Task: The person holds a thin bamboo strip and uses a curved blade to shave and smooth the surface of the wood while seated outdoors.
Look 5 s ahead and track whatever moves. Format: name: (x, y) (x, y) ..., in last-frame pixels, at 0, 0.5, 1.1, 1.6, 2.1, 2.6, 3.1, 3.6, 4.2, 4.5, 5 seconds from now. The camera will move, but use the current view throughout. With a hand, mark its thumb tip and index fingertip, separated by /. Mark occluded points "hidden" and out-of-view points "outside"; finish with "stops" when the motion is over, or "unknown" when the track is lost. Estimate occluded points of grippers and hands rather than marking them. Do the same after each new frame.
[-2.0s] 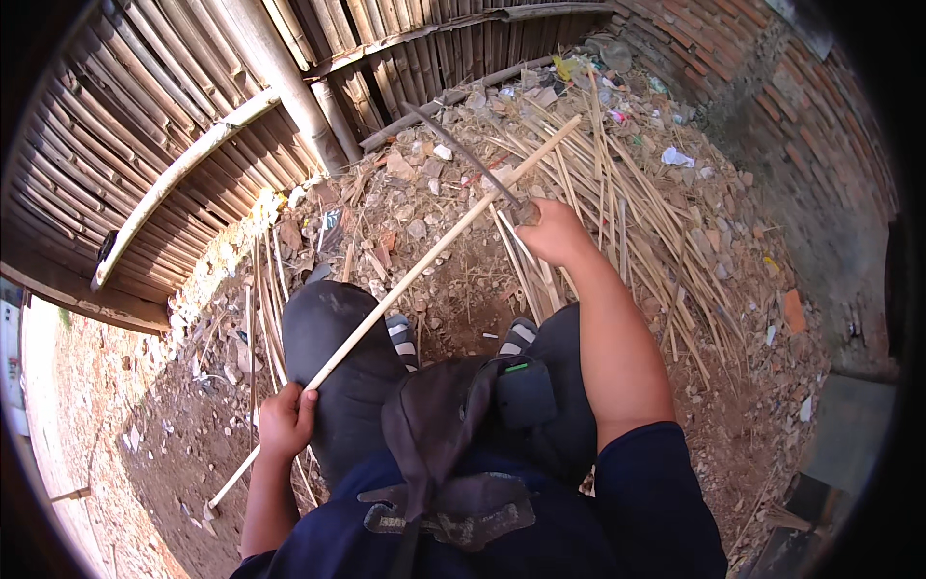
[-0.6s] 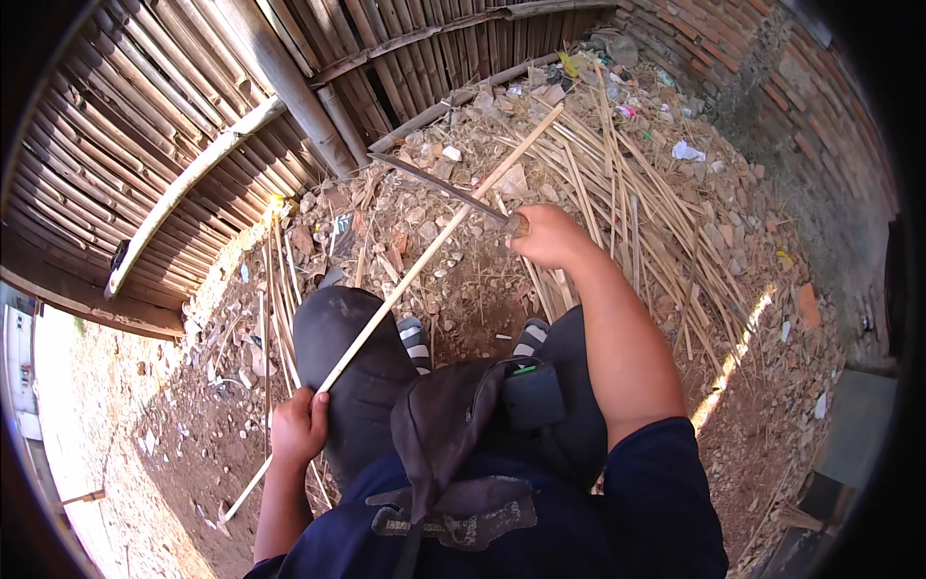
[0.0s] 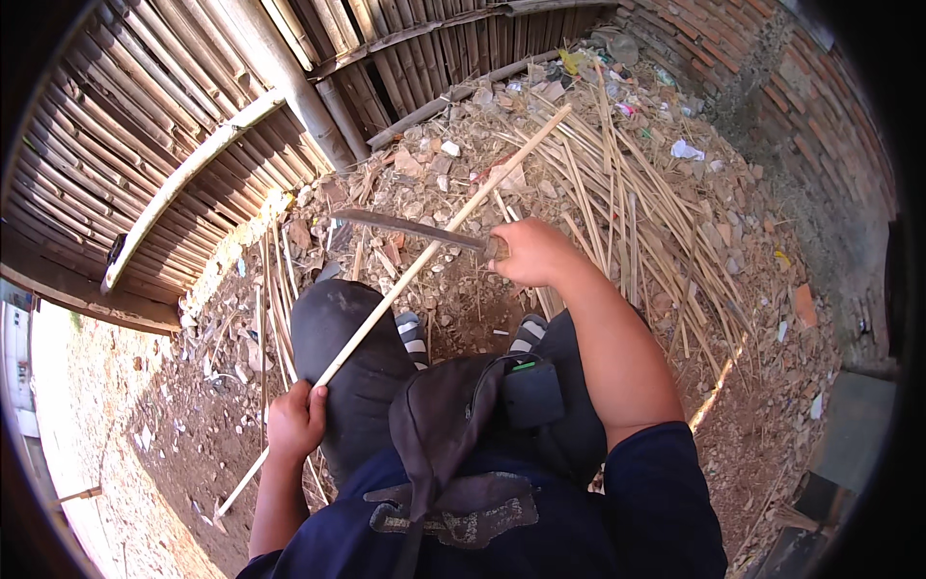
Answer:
curved blade with wooden handle: (424, 230) (416, 236) (413, 252) (425, 227) (455, 190) (450, 195) (456, 187) (455, 188) (449, 195) (435, 209) (435, 209)
right hand: (501, 265)/(499, 239) (497, 268)/(496, 243) (495, 277)/(490, 246) (501, 263)/(501, 237) (516, 245)/(520, 220) (515, 249)/(516, 221) (515, 247)/(521, 219) (516, 246)/(519, 220) (513, 249)/(514, 222) (505, 260)/(512, 226) (504, 260)/(509, 224)

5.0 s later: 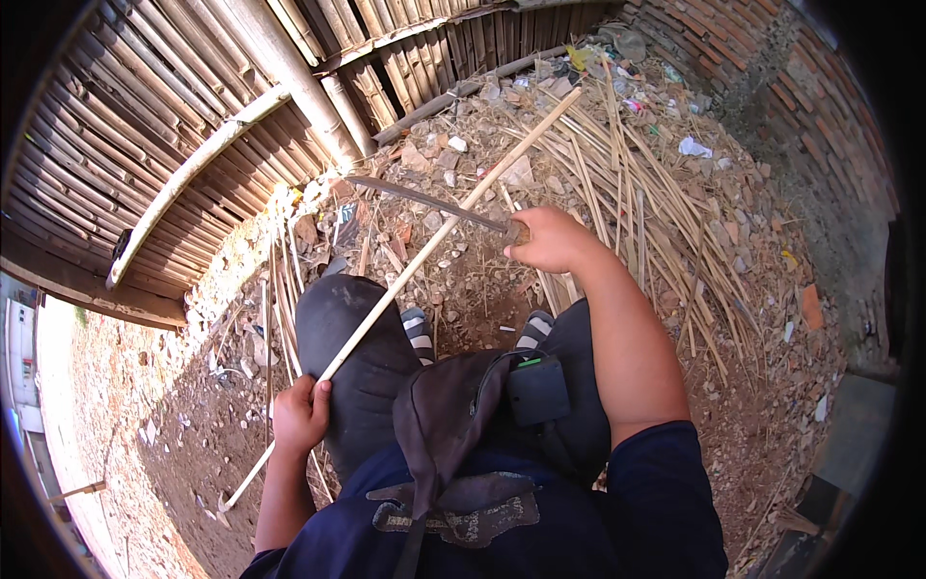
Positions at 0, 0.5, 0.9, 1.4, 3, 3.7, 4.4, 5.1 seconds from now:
curved blade with wooden handle: (440, 204) (438, 208) (424, 236) (431, 225) (456, 187) (466, 175) (450, 195) (456, 186)
right hand: (510, 255)/(515, 219) (519, 246)/(519, 222) (514, 257)/(505, 236) (513, 255)/(510, 231) (519, 242)/(524, 220) (523, 237)/(529, 209) (514, 247)/(520, 223) (521, 240)/(522, 213)

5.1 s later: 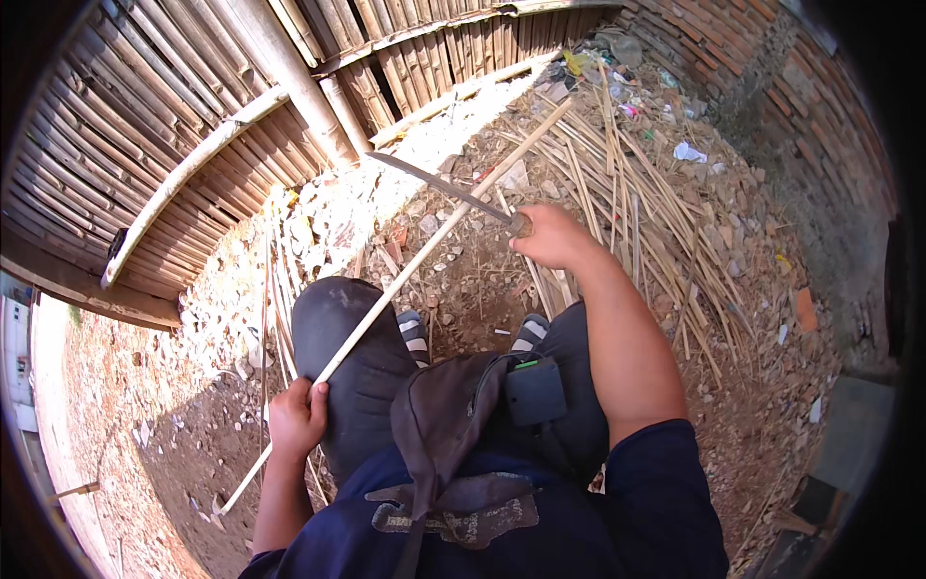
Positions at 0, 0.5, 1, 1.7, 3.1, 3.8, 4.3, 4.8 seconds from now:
curved blade with wooden handle: (453, 190) (450, 191) (471, 179) (429, 219) (449, 191) (440, 206) (442, 202) (461, 183)
right hand: (517, 244)/(518, 217) (516, 248)/(517, 224) (525, 239)/(528, 218) (505, 259)/(509, 230) (516, 252)/(518, 225) (513, 254)/(516, 226) (510, 253)/(515, 227) (518, 243)/(527, 215)

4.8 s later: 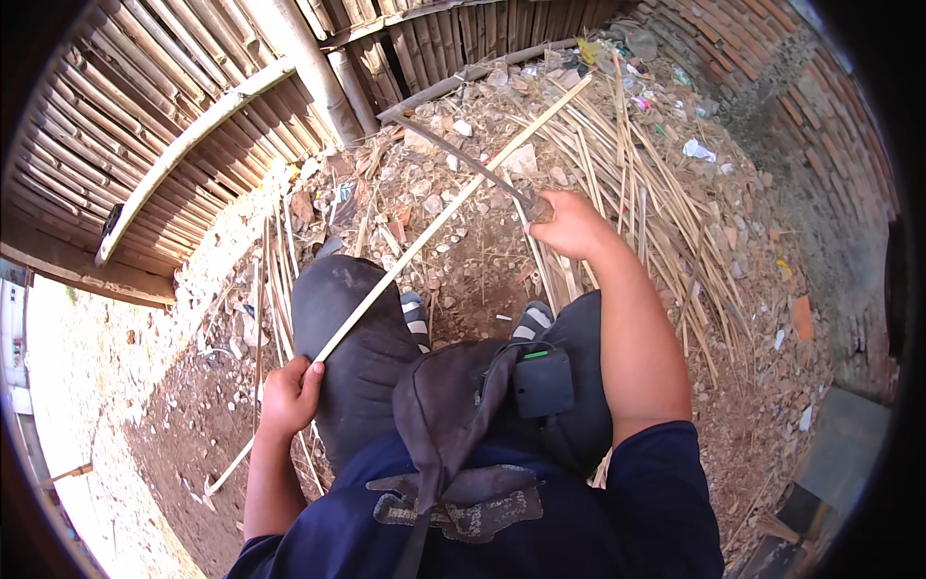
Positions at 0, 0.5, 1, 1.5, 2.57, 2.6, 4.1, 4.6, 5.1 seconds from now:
curved blade with wooden handle: (473, 164) (489, 150) (446, 193) (427, 217) (464, 165) (459, 168) (434, 190) (441, 182) (460, 160)
right hand: (530, 229)/(538, 201) (537, 222)/(545, 199) (521, 242)/(523, 212) (510, 251)/(509, 228) (522, 226)/(531, 200) (518, 230)/(527, 202) (514, 236)/(518, 209) (513, 233)/(519, 208) (522, 226)/(529, 201)

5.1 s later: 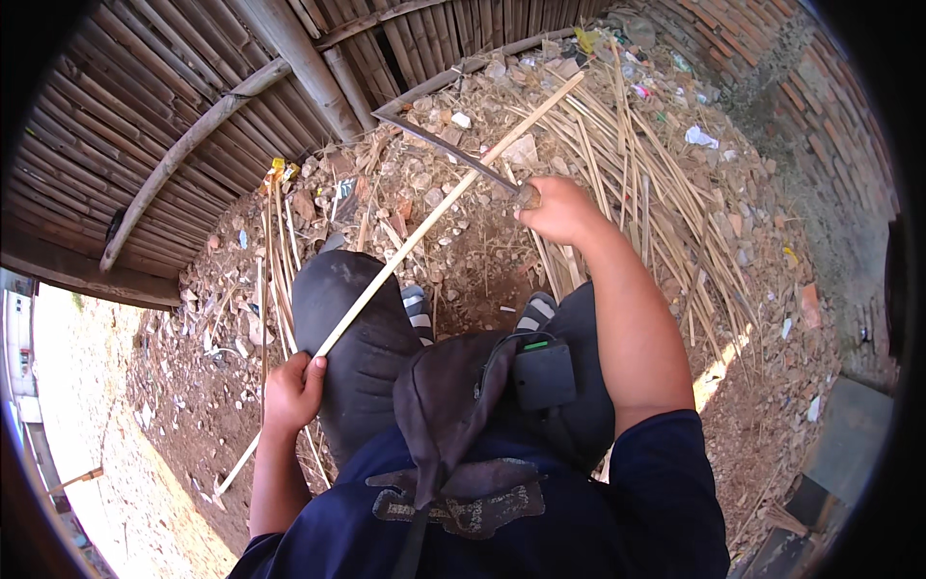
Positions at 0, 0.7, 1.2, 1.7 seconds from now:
curved blade with wooden handle: (456, 152) (441, 171) (456, 159) (452, 166)

